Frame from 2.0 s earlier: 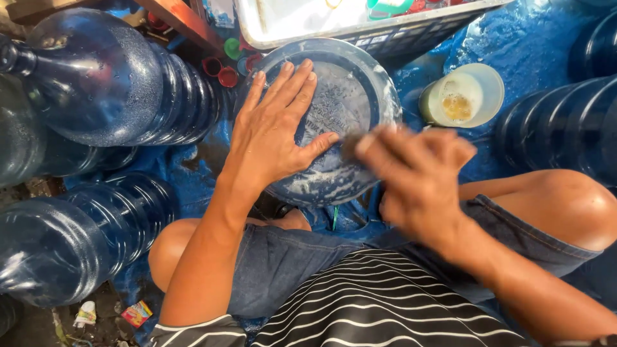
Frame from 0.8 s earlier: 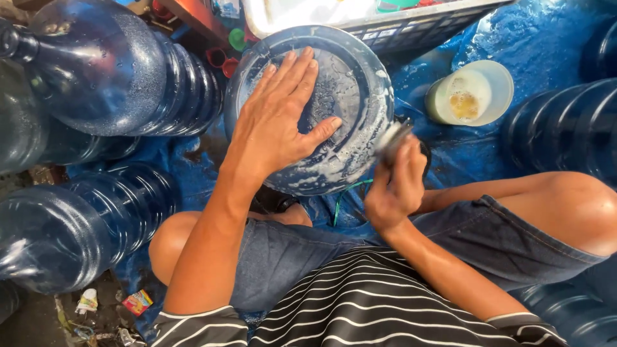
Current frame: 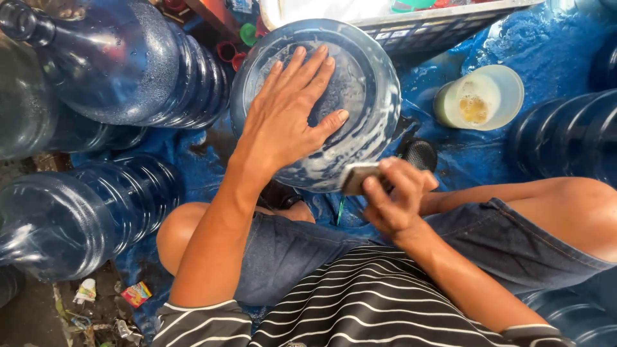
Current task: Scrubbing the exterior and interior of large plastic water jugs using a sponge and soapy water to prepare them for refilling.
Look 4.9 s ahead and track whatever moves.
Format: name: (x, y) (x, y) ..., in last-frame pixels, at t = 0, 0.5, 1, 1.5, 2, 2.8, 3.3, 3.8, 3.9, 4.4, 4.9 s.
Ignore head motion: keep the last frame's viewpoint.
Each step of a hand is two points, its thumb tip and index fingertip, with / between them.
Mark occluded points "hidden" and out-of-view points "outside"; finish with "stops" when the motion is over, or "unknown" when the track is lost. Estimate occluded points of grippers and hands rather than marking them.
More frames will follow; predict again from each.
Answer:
large blue plastic water jug: (315, 106) (321, 107) (319, 108) (311, 103) (312, 104) (312, 104) (308, 110) (306, 103) (307, 106) (329, 119) (322, 127)
gray and white scrubbing sponge: (362, 178) (394, 93) (379, 116) (379, 156) (401, 119) (360, 133) (397, 135) (340, 178) (363, 170) (383, 106) (334, 158)
left hand: (343, 114)/(331, 62) (347, 114)/(349, 77) (346, 114)/(350, 80) (334, 100)/(336, 68) (327, 112)/(344, 86) (338, 110)/(348, 84) (329, 108)/(339, 86) (331, 100)/(340, 77) (331, 103)/(342, 81) (330, 118)/(371, 81) (308, 89)/(338, 40)
right hand: (361, 183)/(363, 179) (424, 118)/(398, 88) (400, 142)/(386, 117) (369, 175)/(382, 156) (405, 144)/(410, 115) (385, 170)/(368, 127) (382, 157)/(400, 133) (348, 181)/(344, 183) (370, 174)/(365, 173) (423, 131)/(386, 103) (388, 186)/(332, 152)

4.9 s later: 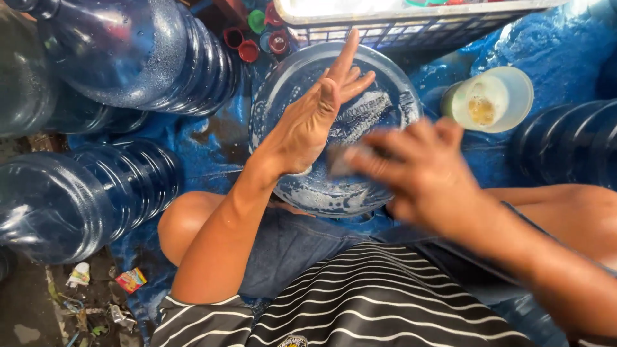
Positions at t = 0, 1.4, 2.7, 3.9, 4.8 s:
large blue plastic water jug: (336, 128) (335, 131) (318, 104) (342, 127) (336, 113)
gray and white scrubbing sponge: (344, 160) (417, 110) (399, 126) (327, 90) (376, 121)
left hand: (326, 89)/(359, 38) (367, 125)/(387, 80) (356, 131)/(376, 105) (388, 163)/(392, 151) (354, 148)/(349, 145)
right hand: (398, 191)/(343, 153) (463, 157)/(424, 111) (407, 157)/(407, 126) (378, 112)/(328, 90) (405, 151)/(378, 124)

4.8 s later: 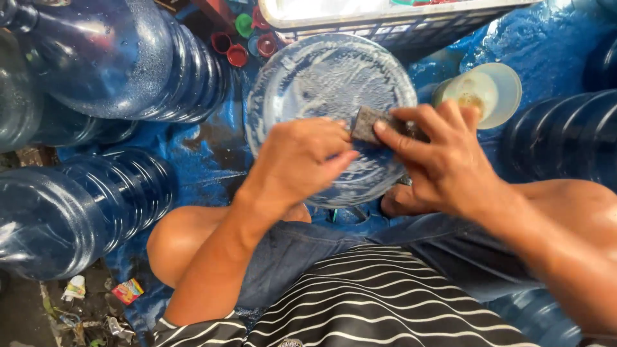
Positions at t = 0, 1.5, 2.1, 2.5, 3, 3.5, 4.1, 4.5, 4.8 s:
large blue plastic water jug: (332, 120) (275, 111) (271, 98) (278, 111) (275, 117) (280, 112) stops
gray and white scrubbing sponge: (372, 126) (360, 140) (293, 178) (337, 166) (364, 129) (339, 140) (362, 105) (322, 153) (309, 152)
left hand: (350, 155)/(346, 152) (329, 117)/(302, 52) (323, 84)/(293, 34) (334, 124)/(317, 60) (321, 126)/(317, 79) (325, 137)/(329, 97) (308, 136)/(334, 111) (303, 140)/(327, 105) (294, 126)/(325, 96)
right hand: (403, 156)/(374, 130) (359, 160)/(363, 142) (299, 177)/(283, 187) (349, 165)/(338, 168) (362, 157)/(370, 127) (354, 154)/(346, 140) (376, 143)/(369, 108) (349, 173)/(329, 149) (346, 185)/(312, 150)

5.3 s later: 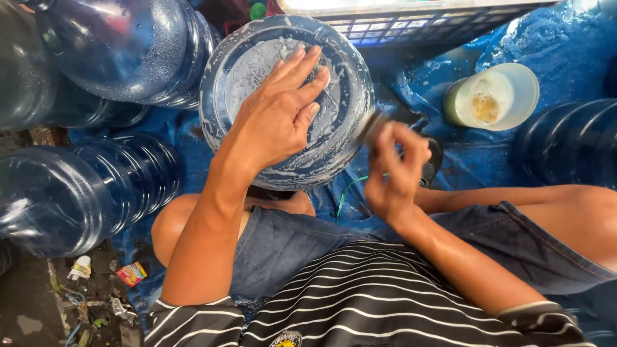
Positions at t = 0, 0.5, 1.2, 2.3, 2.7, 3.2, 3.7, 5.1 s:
large blue plastic water jug: (287, 102) (288, 101) (285, 97) (309, 109) (323, 117) (333, 135) (285, 99) (346, 98)
gray and white scrubbing sponge: (371, 128) (365, 153) (335, 170) (379, 75) (256, 76) (256, 70) (385, 84) (487, 94)
left hand: (310, 104)/(329, 73) (323, 107)/(338, 84) (323, 98)/(337, 73) (352, 141)/(360, 96) (367, 154)/(355, 136) (386, 168)/(393, 118) (340, 104)/(336, 56) (321, 127)/(301, 66)
right hand: (376, 149)/(376, 131) (360, 176)/(367, 155) (338, 177)/(336, 174) (403, 108)/(388, 70) (316, 91)/(262, 77) (309, 75)/(256, 64) (382, 119)/(396, 82) (432, 57)/(408, 43)

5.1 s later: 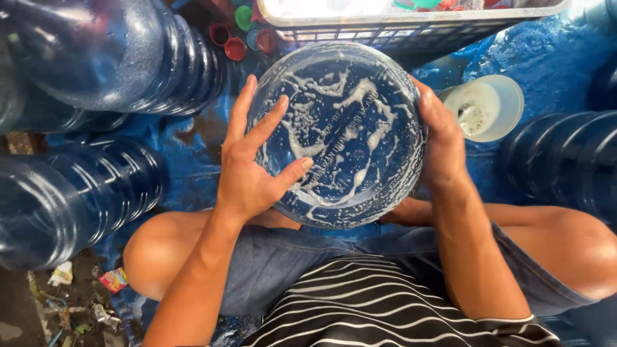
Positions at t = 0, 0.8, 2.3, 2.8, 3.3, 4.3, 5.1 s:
large blue plastic water jug: (336, 134) (333, 102) (353, 136) (332, 138) (328, 125) (341, 121) (318, 97)
green plastic cup: (416, 5) (414, 32) hidden outside (359, 9) (484, 71) hidden
left hand: (310, 165)/(289, 103) (310, 140)/(279, 82) (320, 157)/(285, 110) (309, 208)/(251, 85) (316, 199)/(243, 80) (275, 111)/(251, 73) (325, 155)/(308, 131)
right hand: (426, 99)/(400, 75) (426, 24)/(432, 22) unknown

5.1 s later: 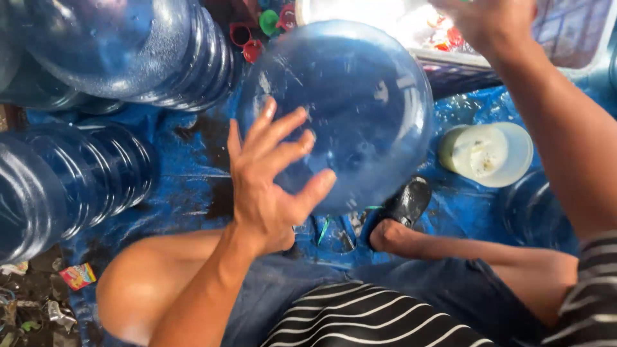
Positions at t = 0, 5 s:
large blue plastic water jug: (334, 118) (469, 185)
left hand: (333, 180)/(318, 152) (470, 240)/(487, 196)

